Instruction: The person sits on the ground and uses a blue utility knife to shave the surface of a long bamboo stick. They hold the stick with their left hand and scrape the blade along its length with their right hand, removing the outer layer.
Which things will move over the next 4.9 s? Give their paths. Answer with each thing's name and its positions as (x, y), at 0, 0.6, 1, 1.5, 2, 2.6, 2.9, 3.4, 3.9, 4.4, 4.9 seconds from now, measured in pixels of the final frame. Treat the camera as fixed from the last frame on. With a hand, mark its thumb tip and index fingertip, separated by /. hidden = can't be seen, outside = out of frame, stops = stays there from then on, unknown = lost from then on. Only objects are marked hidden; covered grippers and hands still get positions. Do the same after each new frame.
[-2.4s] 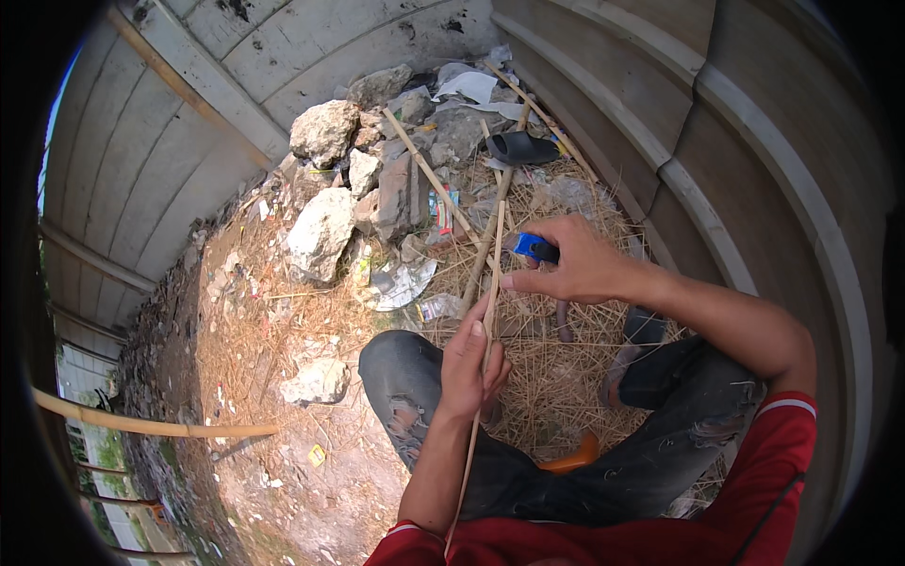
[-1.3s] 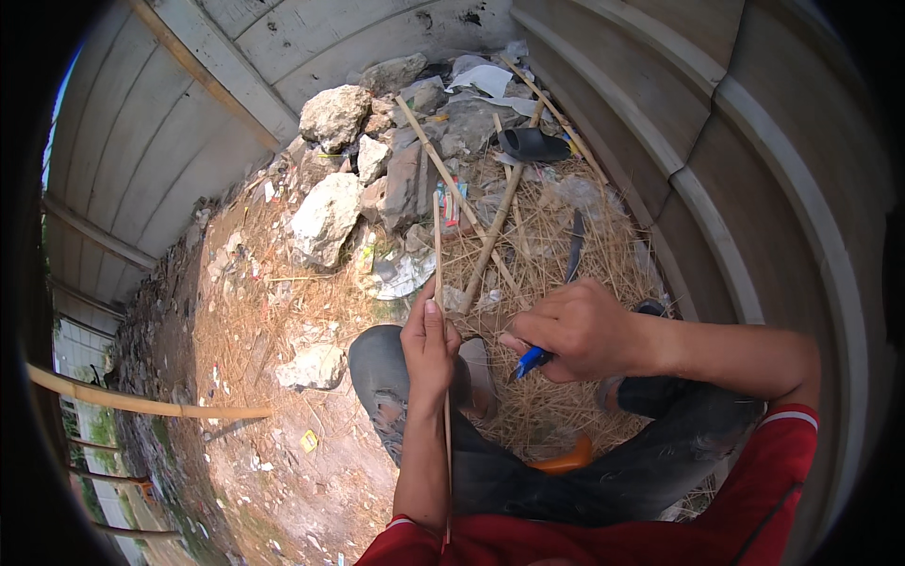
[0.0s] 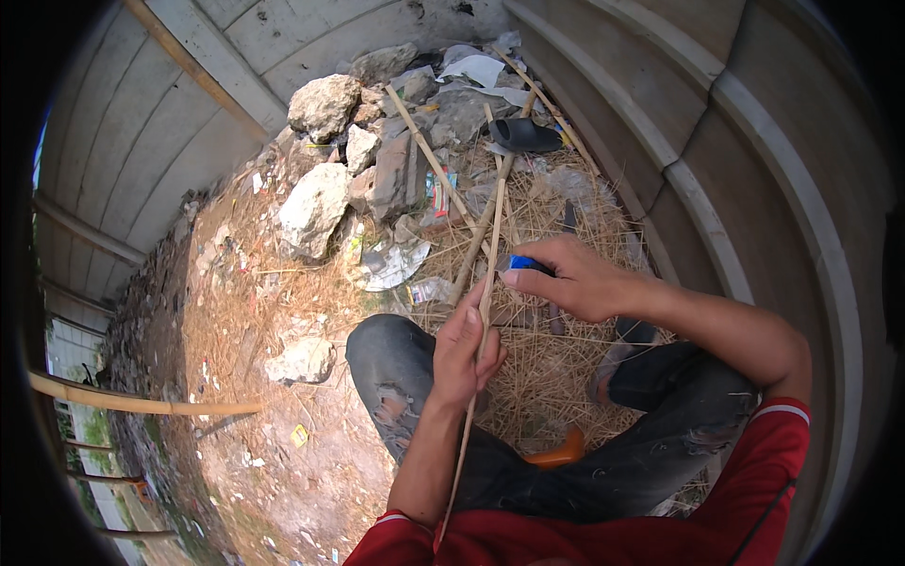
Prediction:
long thin bamboo strip: (484, 328) (507, 341) (488, 335) (492, 330) (493, 328) (485, 332) (485, 328) (503, 332) (505, 334) (511, 320) (505, 317)
blue utility knife: (534, 266) (539, 295) (539, 271) (541, 240) (536, 242) (522, 275) (529, 256) (540, 311) (552, 222) (567, 208) (545, 242)
left hand: (467, 306)/(492, 275) (498, 321)/(524, 292) (474, 311)/(498, 281) (486, 316)/(501, 281) (485, 316)/(502, 280) (477, 321)/(499, 285) (474, 315)/(496, 281) (499, 326)/(511, 287) (516, 329)/(513, 284) (511, 329)/(515, 291) (505, 322)/(510, 286)
right hand: (506, 281)/(532, 288) (522, 332)/(530, 319) (519, 293)/(535, 282) (525, 248)/(539, 262) (522, 250)/(540, 265) (511, 285)/(528, 295) (510, 270)/(525, 283) (528, 338)/(553, 325) (517, 241)/(538, 248) (548, 208)/(565, 221) (528, 242)/(545, 255)

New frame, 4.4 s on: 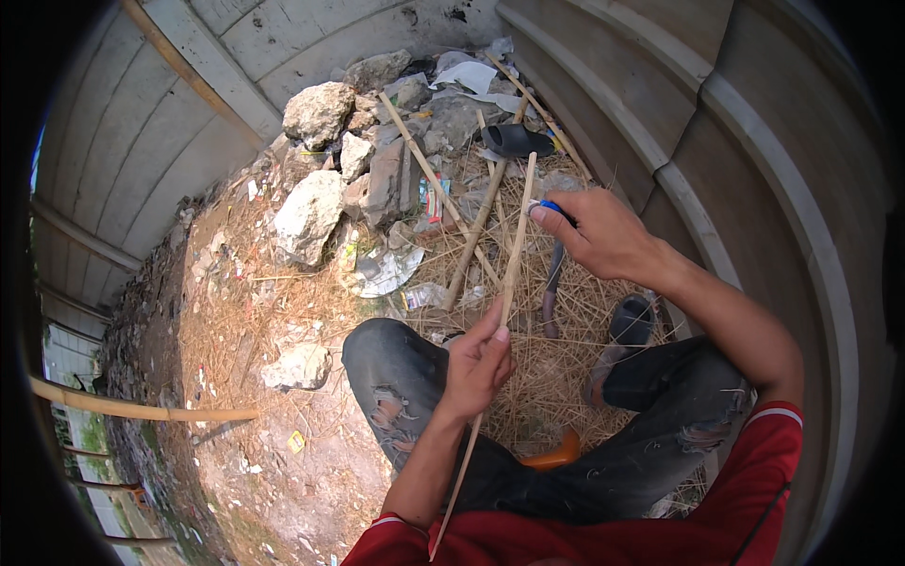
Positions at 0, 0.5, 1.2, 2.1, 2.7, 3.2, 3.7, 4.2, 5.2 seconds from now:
long thin bamboo strip: (503, 323) (498, 320) (499, 319) (492, 321) (497, 322) (497, 324) (496, 325) (496, 322) (528, 327)
blue utility knife: (557, 212) (536, 246) (553, 213) (531, 238) (534, 237) (533, 242) (529, 246) (527, 245) (572, 259)
left hand: (504, 331)/(507, 294) (498, 325)/(503, 290) (498, 327)/(505, 292) (492, 329)/(497, 292) (495, 329)/(502, 292) (496, 331)/(502, 295) (497, 331)/(502, 294) (499, 332)/(502, 292) (528, 346)/(534, 307)
right hand: (538, 212)/(555, 225) (519, 246)/(537, 259) (532, 217)/(555, 240) (516, 243)/(537, 264) (522, 246)/(548, 267) (521, 253)/(545, 268) (520, 254)/(544, 275) (517, 255)/(547, 272) (559, 287)/(589, 281)

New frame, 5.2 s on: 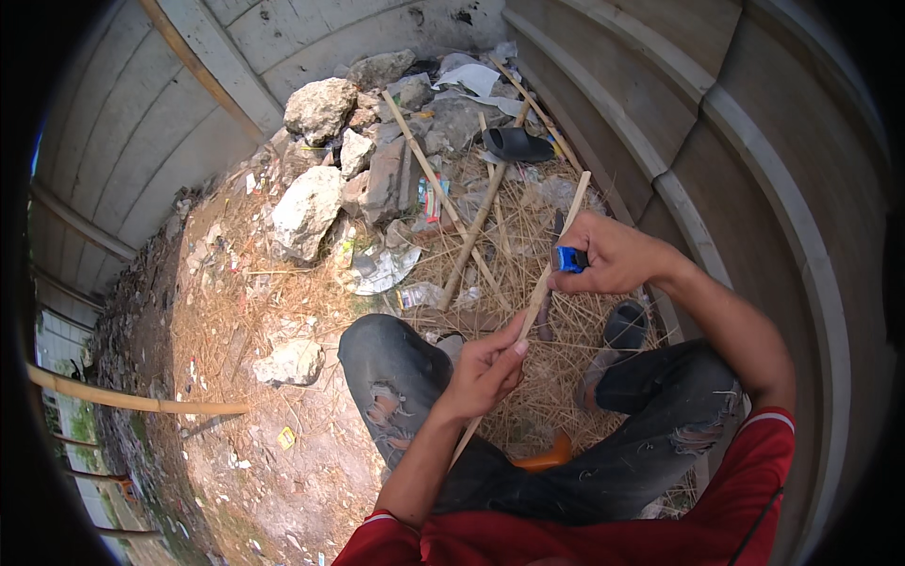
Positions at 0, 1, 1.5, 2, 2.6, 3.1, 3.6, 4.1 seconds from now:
long thin bamboo strip: (526, 327) (495, 316) (491, 313) (493, 312) (495, 311) (503, 316) (507, 317) (496, 319)
blue utility knife: (573, 260) (535, 251) (532, 250) (539, 227) (557, 221) (551, 233) (563, 216) (552, 230)
left hand: (526, 346)/(532, 308) (489, 319)/(510, 294) (487, 318)/(507, 290) unknown
right hand: (558, 288)/(588, 282) (519, 256)/(535, 268) (521, 250)/(543, 266) (520, 237)/(542, 254) (527, 235)/(540, 257) (522, 262)/(544, 265) (523, 240)/(538, 234) (535, 245)/(554, 243)

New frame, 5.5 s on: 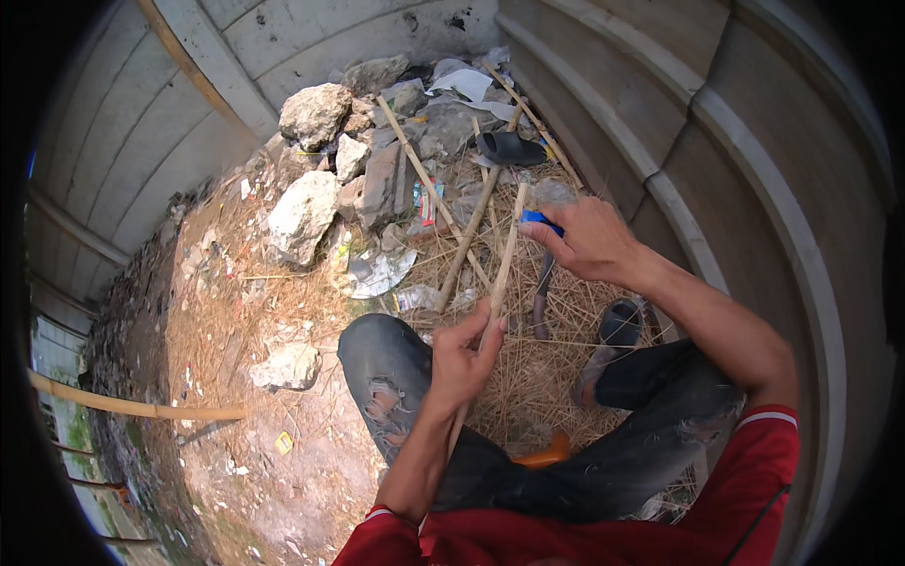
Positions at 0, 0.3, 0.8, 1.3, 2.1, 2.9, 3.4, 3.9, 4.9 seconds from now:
long thin bamboo strip: (493, 320) (499, 323) (491, 324) (490, 318) (489, 324) (489, 318) (486, 319) (486, 305) (482, 303)
blue utility knife: (542, 221) (631, 158) (551, 209) (524, 292) (541, 222) (520, 285) (529, 267) (525, 275) (515, 279)
left hand: (507, 333)/(501, 309) (511, 339)/(508, 312) (506, 340)/(502, 314) (491, 328)/(502, 303) (499, 334)/(488, 305) (500, 333)/(490, 306) (497, 328)/(487, 298) (492, 317)/(483, 289) (492, 311)/(479, 282)
right hand: (541, 216)/(566, 226) (623, 155)/(641, 193) (552, 207)/(574, 219) (517, 295)/(546, 284) (525, 246)/(553, 249) (521, 267)/(547, 260) (520, 269)/(545, 261) (516, 284)/(544, 278) (512, 269)/(540, 265)

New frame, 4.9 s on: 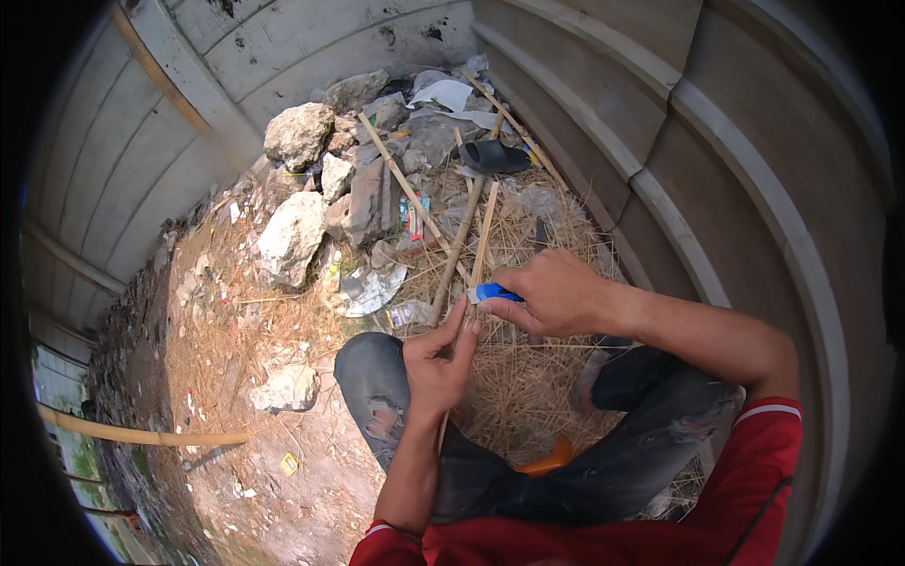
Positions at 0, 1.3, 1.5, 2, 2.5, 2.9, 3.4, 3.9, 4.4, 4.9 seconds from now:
long thin bamboo strip: (468, 318) (492, 327) (487, 329) (475, 323) (479, 323) (481, 323) (478, 328) (477, 324) (468, 323) (469, 323)
blue utility knife: (498, 293) (558, 195) (555, 211) (515, 265) (526, 231) (544, 168) (536, 200) (527, 260) (498, 295) (497, 297)
left hand: (478, 326)/(464, 297) (493, 342)/(494, 311) (488, 343)/(491, 311) (477, 337)/(481, 306) (479, 337)/(488, 312) (480, 335)/(489, 308) (478, 342)/(490, 316) (480, 338)/(486, 306) (476, 340)/(476, 304) (476, 340)/(477, 303)
right hand: (494, 283)/(522, 276) (521, 203)/(548, 219) (528, 223)/(548, 228) (503, 278)/(537, 269) (509, 239)/(539, 239) (524, 177)/(549, 187) (517, 206)/(547, 218) (509, 277)/(543, 277) (490, 309)/(522, 291) (491, 313)/(520, 295)

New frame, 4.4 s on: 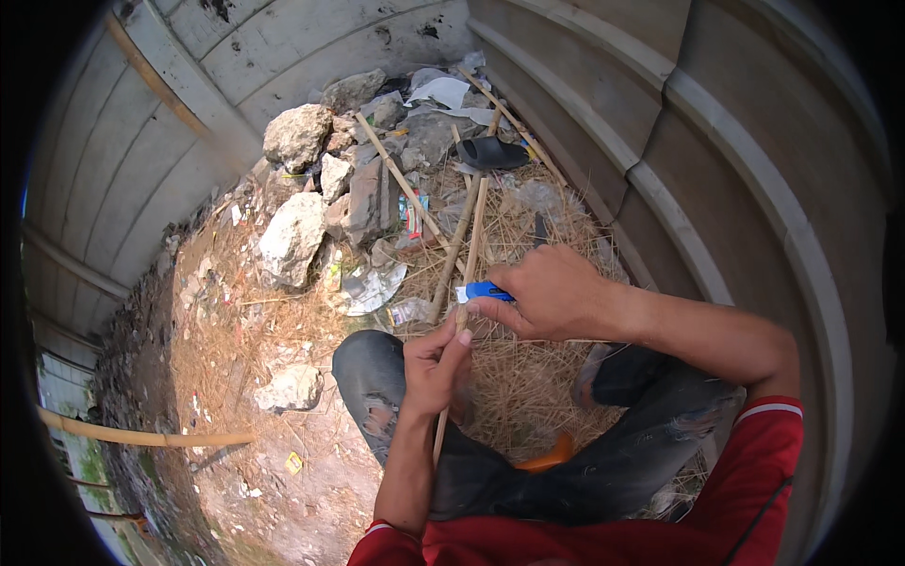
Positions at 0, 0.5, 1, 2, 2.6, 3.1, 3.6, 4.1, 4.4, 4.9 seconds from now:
blue utility knife: (489, 291) (489, 293) (553, 193) (492, 284) (500, 221) (498, 239) (498, 265) (501, 255) (489, 263) (486, 271)
right hand: (481, 305)/(514, 287) (482, 310)/(513, 292) (534, 196)/(558, 207) (487, 276)/(509, 281) (486, 249)/(508, 260) (483, 256)/(502, 262) (483, 274)/(511, 286) (488, 267)/(519, 278) (487, 274)/(513, 293) (487, 276)/(520, 295)

